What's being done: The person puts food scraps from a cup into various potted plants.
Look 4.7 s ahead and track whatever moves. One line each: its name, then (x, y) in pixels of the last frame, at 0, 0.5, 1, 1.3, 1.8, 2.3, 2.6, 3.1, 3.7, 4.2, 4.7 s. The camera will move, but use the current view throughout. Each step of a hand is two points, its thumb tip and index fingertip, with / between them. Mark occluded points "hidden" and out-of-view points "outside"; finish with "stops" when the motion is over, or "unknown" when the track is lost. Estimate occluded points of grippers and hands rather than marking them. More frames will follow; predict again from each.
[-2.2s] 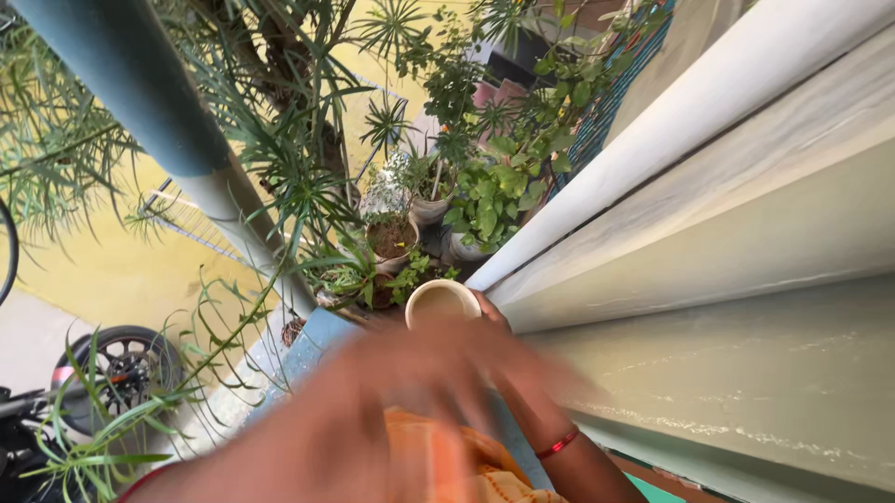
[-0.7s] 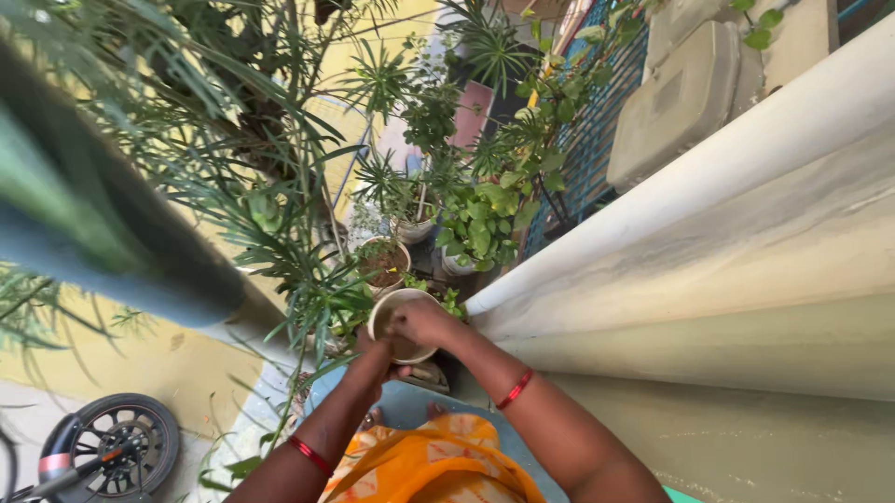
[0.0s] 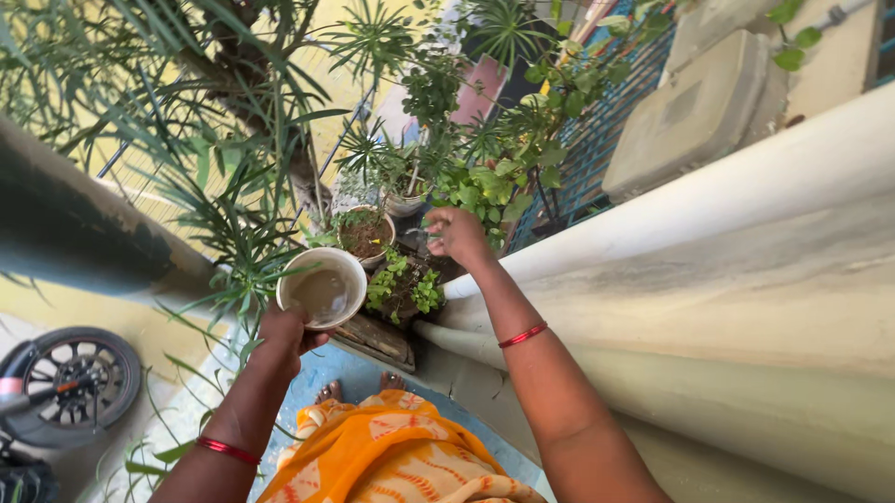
white plastic cup: (322, 288) (323, 290) (319, 293) (303, 319) (294, 322) (330, 302) (330, 302) (296, 323) (313, 313) (327, 305) (302, 315)
left hand: (305, 314)/(298, 292) (309, 314)/(300, 291) (301, 323)/(280, 301) (286, 344)/(277, 319) (278, 349)/(272, 324) (311, 321)/(305, 303) (309, 325)/(301, 300) (278, 348)/(272, 319) (298, 331)/(294, 309) (307, 327)/(302, 302) (280, 343)/(275, 311)
right hand: (441, 230)/(428, 220) (327, 284)/(320, 276) (315, 238)/(313, 244) (337, 208)/(319, 200) (308, 207)/(303, 195) (317, 316)/(315, 311) (317, 264)/(317, 276) (359, 250)/(335, 239) (313, 312)/(307, 310) (328, 257)/(327, 270) (349, 233)/(339, 239)

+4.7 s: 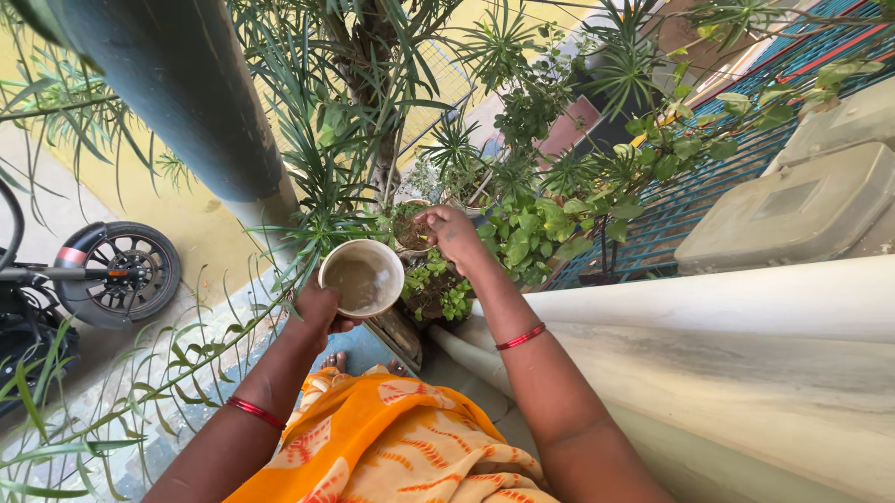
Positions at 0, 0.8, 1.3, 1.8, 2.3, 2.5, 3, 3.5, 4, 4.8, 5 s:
white plastic cup: (361, 278) (409, 290) (404, 289) (394, 286) (400, 291) (410, 295) (439, 316) (404, 311) (393, 299) (420, 288) (417, 287)
left hand: (335, 296)/(337, 266) (392, 293)/(394, 276) (383, 299)/(384, 274) (370, 300)/(372, 270) (377, 305)/(377, 273) (388, 310)/(390, 279) (420, 319)/(428, 302) (382, 323)/(388, 298) (372, 310)/(375, 291) (399, 302)/(403, 273) (395, 302)/(396, 272)
right hand: (426, 217)/(416, 220) (394, 275)/(396, 273) (481, 264)/(473, 275) (543, 288)/(541, 291) (553, 278)/(544, 262) (470, 281)/(464, 274) (424, 304)/(428, 303) (489, 171)/(473, 156) (460, 171)/(458, 174) (427, 252)/(428, 264) (455, 206)/(454, 217)

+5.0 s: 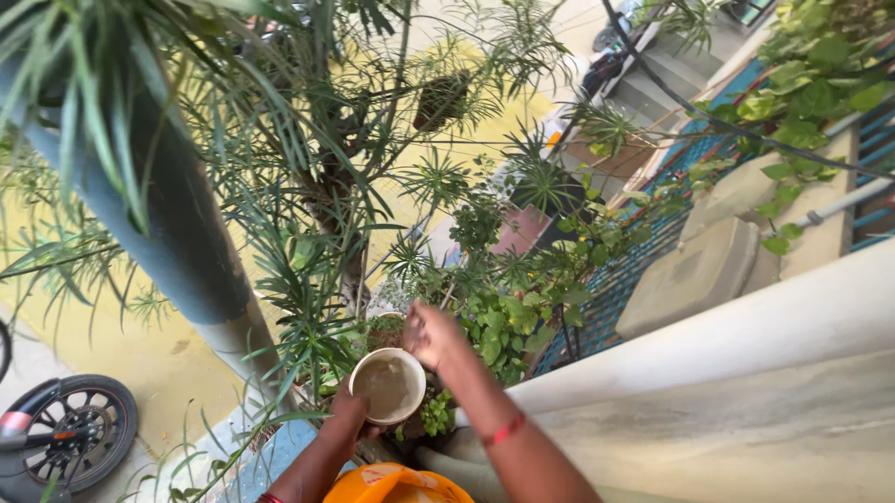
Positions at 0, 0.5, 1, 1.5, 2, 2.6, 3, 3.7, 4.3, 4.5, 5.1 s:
white plastic cup: (387, 386) (355, 402) (369, 389) (384, 378) (381, 389) (358, 396) (356, 390) (378, 376) (371, 380) (377, 380) (403, 379)
left hand: (366, 403)/(366, 373) (337, 418)/(335, 395) (347, 402)/(344, 384) (359, 387)/(349, 371) (357, 398)/(357, 381) (346, 413)/(337, 386) (339, 409)/(331, 384) (355, 394)/(352, 369) (352, 393)/(349, 369) (357, 396)/(352, 369) (381, 391)/(385, 363)
right hand: (416, 305)/(416, 315) (460, 200)/(448, 182) (402, 274)/(403, 256) (386, 357)/(381, 358) (416, 305)/(415, 319) (448, 234)/(445, 208) (385, 328)/(378, 330) (429, 320)/(431, 337) (500, 360)/(499, 363) (498, 356)/(494, 360) (387, 361)/(383, 370)

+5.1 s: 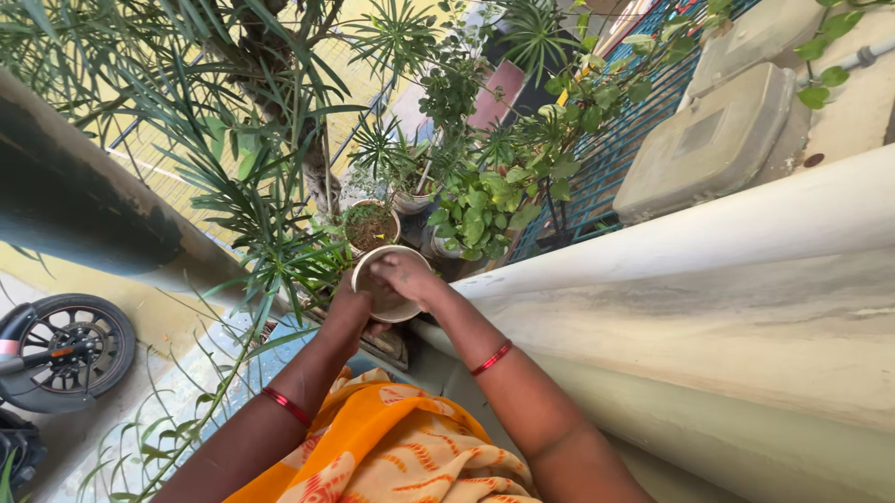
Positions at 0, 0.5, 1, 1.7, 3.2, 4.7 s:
white plastic cup: (392, 284) (336, 280) (315, 273) (374, 279) (395, 291) (395, 273)
left hand: (370, 299)/(370, 269) (318, 302)/(314, 277) (299, 299)/(306, 284) (354, 290)/(354, 269) (373, 307)/(377, 275) (374, 290)/(376, 260)
right hand: (372, 267)/(369, 275) (427, 215)/(419, 224) (378, 229)/(363, 211) (362, 280)/(363, 274) (419, 278)/(406, 272) (397, 257)/(396, 265)

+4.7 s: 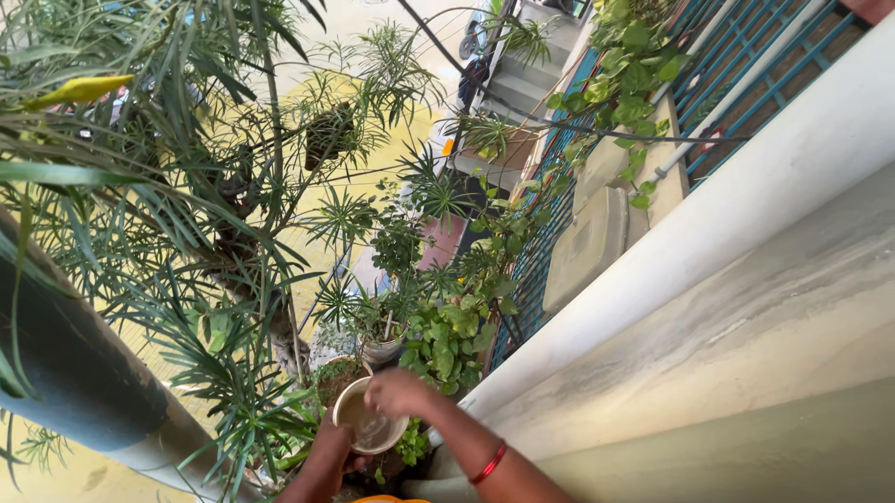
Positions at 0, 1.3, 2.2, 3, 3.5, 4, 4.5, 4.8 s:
white plastic cup: (371, 415) (368, 414) (358, 423) (378, 414) (392, 415) (389, 415) (385, 412) (398, 406)
left hand: (353, 436)/(352, 407) (348, 437)/(343, 408) (340, 444)/(338, 411) (361, 434)/(356, 405) (378, 434)/(372, 404) (372, 434)/(373, 397) (368, 431)/(365, 400) (381, 423)/(379, 400)
right hand: (372, 399)/(372, 407) (396, 353)/(390, 360) (436, 320)/(422, 322) (391, 374)/(386, 385) (403, 378)/(402, 390) (551, 227)/(554, 233) (538, 225)/(538, 220) (422, 356)/(415, 362)

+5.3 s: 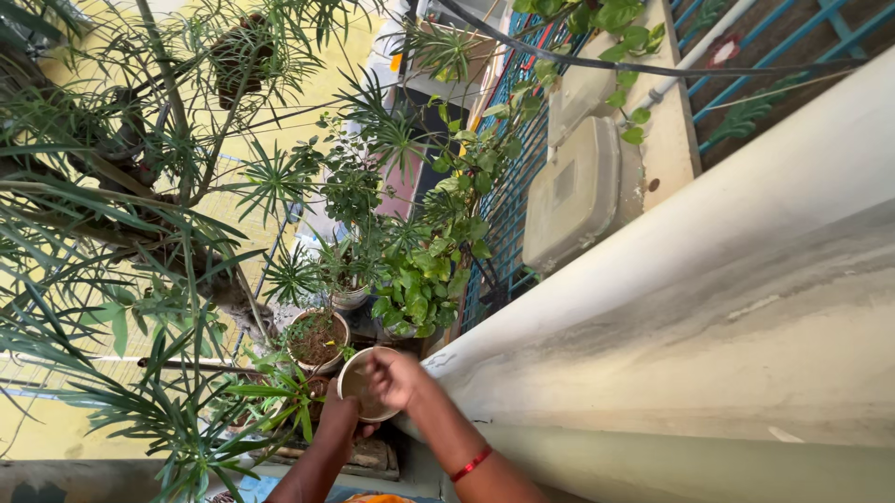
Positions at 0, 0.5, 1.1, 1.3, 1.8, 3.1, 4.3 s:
white plastic cup: (373, 384) (333, 376) (318, 372) (325, 373) (357, 391) (334, 389) (347, 386)
left hand: (358, 404)/(354, 378) (317, 401)/(308, 371) (304, 397)/(288, 374) (310, 397)/(294, 371) (344, 406)/(335, 379) (320, 410)/(319, 394) (328, 406)/(321, 380)
right hand: (374, 348)/(373, 358) (510, 170)/(505, 169) (470, 181)/(471, 176) (371, 301)/(368, 312) (347, 368)/(341, 376) (385, 46)/(378, 17) (345, 358)/(336, 363)

